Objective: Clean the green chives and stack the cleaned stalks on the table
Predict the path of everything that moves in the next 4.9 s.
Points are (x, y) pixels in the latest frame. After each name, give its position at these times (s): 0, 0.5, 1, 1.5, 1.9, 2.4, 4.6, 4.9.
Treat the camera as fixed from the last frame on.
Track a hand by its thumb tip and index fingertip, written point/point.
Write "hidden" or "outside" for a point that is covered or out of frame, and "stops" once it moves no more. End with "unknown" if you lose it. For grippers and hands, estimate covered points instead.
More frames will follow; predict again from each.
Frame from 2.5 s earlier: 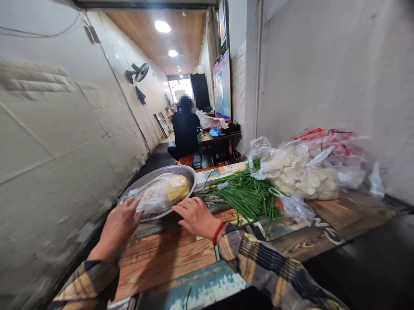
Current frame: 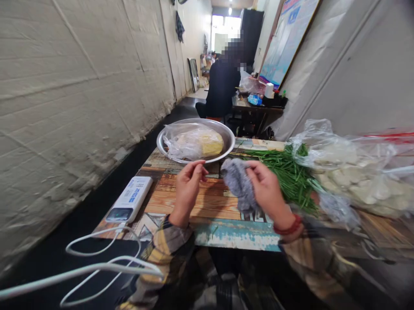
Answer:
gray cloth: (239, 182) (219, 189) (202, 200) (243, 167) (221, 202) (231, 207) (230, 193) (246, 168)
left hand: (203, 167)/(205, 164) (183, 202)/(186, 198) (177, 203)/(179, 198) (182, 202)/(182, 198) (183, 202)/(182, 197) (184, 203)/(183, 197) (216, 170)/(212, 165) (218, 171)/(214, 165)
right hand: (244, 171)/(238, 166) (222, 199)/(215, 190) (188, 214)/(178, 200) (238, 165)/(233, 162) (212, 226)/(202, 214) (228, 222)/(216, 211) (221, 210)/(214, 199) (253, 170)/(246, 160)

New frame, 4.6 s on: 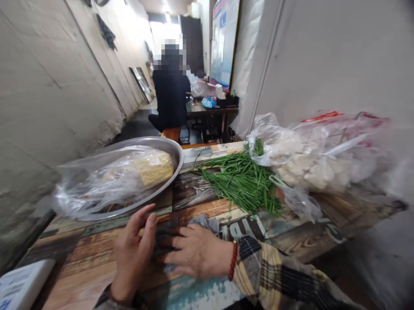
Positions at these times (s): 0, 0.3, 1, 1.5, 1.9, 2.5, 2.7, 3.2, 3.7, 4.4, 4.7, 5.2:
gray cloth: (188, 236) (197, 201) (239, 244) (331, 207) (320, 208) (324, 207) (327, 206) (333, 212) stops
pile of green chives: (241, 180) (241, 180) (241, 180) (241, 180) (241, 180) (241, 180) (241, 180) (235, 177) (229, 175) (229, 179) (227, 180) (225, 183)
left hand: (155, 217)/(153, 206) (160, 215)/(158, 205) (165, 219)/(166, 210) (173, 217)/(173, 209) (173, 218)/(174, 212) (173, 217)/(173, 210) (173, 219)/(174, 212) (171, 220)/(173, 214) (172, 220)/(174, 213) (173, 220)/(174, 213) (171, 221)/(174, 216) (175, 222)/(177, 215)
right hand: (172, 275)/(161, 260) (206, 199)/(194, 189) (254, 203)/(244, 209) (334, 193)/(333, 185) (319, 203)/(322, 191) (327, 205)/(319, 195) (323, 201)/(321, 191) (237, 198)/(239, 171) (240, 191)/(238, 169) (232, 179)/(232, 163) (225, 166)/(227, 153) (222, 172)/(226, 170)

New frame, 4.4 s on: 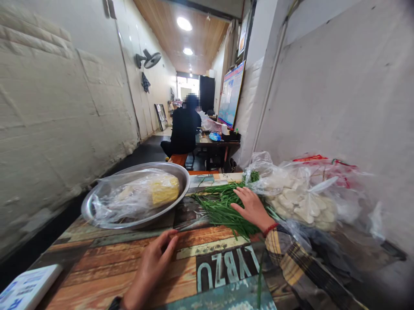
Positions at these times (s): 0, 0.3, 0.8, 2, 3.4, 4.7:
pile of green chives: (230, 207) (228, 208) (225, 211) (206, 230) (207, 209) (207, 209)
left hand: (177, 239)/(178, 234) (175, 240)/(177, 236) (178, 241)/(180, 236) (173, 240)/(175, 233) (172, 223)/(174, 219) (196, 236)/(198, 232)
right hand: (232, 206)/(233, 192) (227, 194)/(230, 183) (224, 200)/(228, 199) (224, 257)/(218, 232) (220, 227)/(217, 227) (209, 235)/(207, 239)

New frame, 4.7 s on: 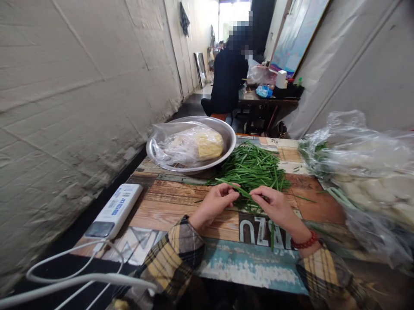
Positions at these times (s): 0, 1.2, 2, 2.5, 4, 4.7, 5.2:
pile of green chives: (252, 171) (252, 171) (252, 171) (252, 171) (252, 169) (256, 179) (258, 177)
small bunch of chive stalks: (241, 192) (230, 185) (245, 196) (247, 197) (220, 193) (215, 194) (214, 193)
left hand: (240, 192)/(241, 189) (228, 182)/(232, 183) (219, 174)/(223, 171) (248, 196)/(247, 205) (226, 180)/(228, 185) (222, 179)/(223, 182) (221, 178)/(221, 182)
right hand: (254, 195)/(250, 198) (250, 197)/(245, 184) (267, 191)/(261, 190) (262, 190)/(256, 189) (254, 193)/(247, 175) (290, 189)/(276, 179) (228, 171)/(231, 150)

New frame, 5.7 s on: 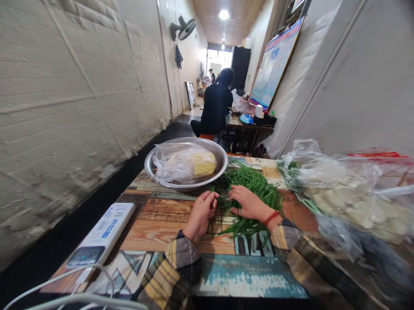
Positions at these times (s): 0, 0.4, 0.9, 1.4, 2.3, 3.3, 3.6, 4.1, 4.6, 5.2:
pile of green chives: (251, 194) (265, 196) (269, 195) stops
small bunch of chive stalks: (213, 205) (214, 205) (214, 205) (216, 205) (219, 204) (221, 204) (220, 204) (215, 206) (218, 208) (211, 208)
left hand: (218, 192)/(218, 197) (219, 192)/(219, 196) (219, 194)/(218, 195) (222, 194)/(221, 198) (223, 195)/(223, 200) (230, 198)/(230, 197) (221, 191)/(222, 197) (222, 193)/(222, 198) (230, 199)/(230, 201) (217, 190)/(215, 197)
right hand: (235, 208)/(231, 202) (287, 226)/(268, 220) (250, 210)/(245, 203) (240, 198)/(240, 202) (247, 198)/(245, 189) (239, 203)/(235, 211) (230, 238)/(226, 245) (251, 205)/(251, 209) (237, 210)/(238, 214) (249, 203)/(244, 206)

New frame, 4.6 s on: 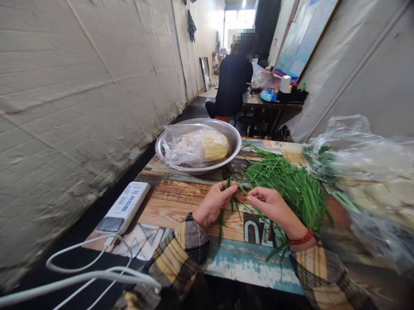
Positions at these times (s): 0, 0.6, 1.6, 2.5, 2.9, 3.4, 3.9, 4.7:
small bunch of chive stalks: (226, 195) (217, 194) (222, 194) (223, 195) (225, 195) (225, 194) (220, 191) (222, 191)
left hand: (239, 186)/(239, 188) (224, 175)/(223, 182) (234, 181)/(233, 185) (229, 184)/(225, 185) (233, 188)/(234, 185) (231, 181)/(233, 183) (226, 176)/(226, 182) (231, 180)/(232, 184)
right hand: (247, 198)/(247, 202) (260, 192)/(256, 194) (251, 193)/(250, 202) (251, 193)/(250, 193) (244, 200)/(242, 199) (241, 200)/(241, 204) (266, 182)/(261, 183) (258, 190)/(257, 193)

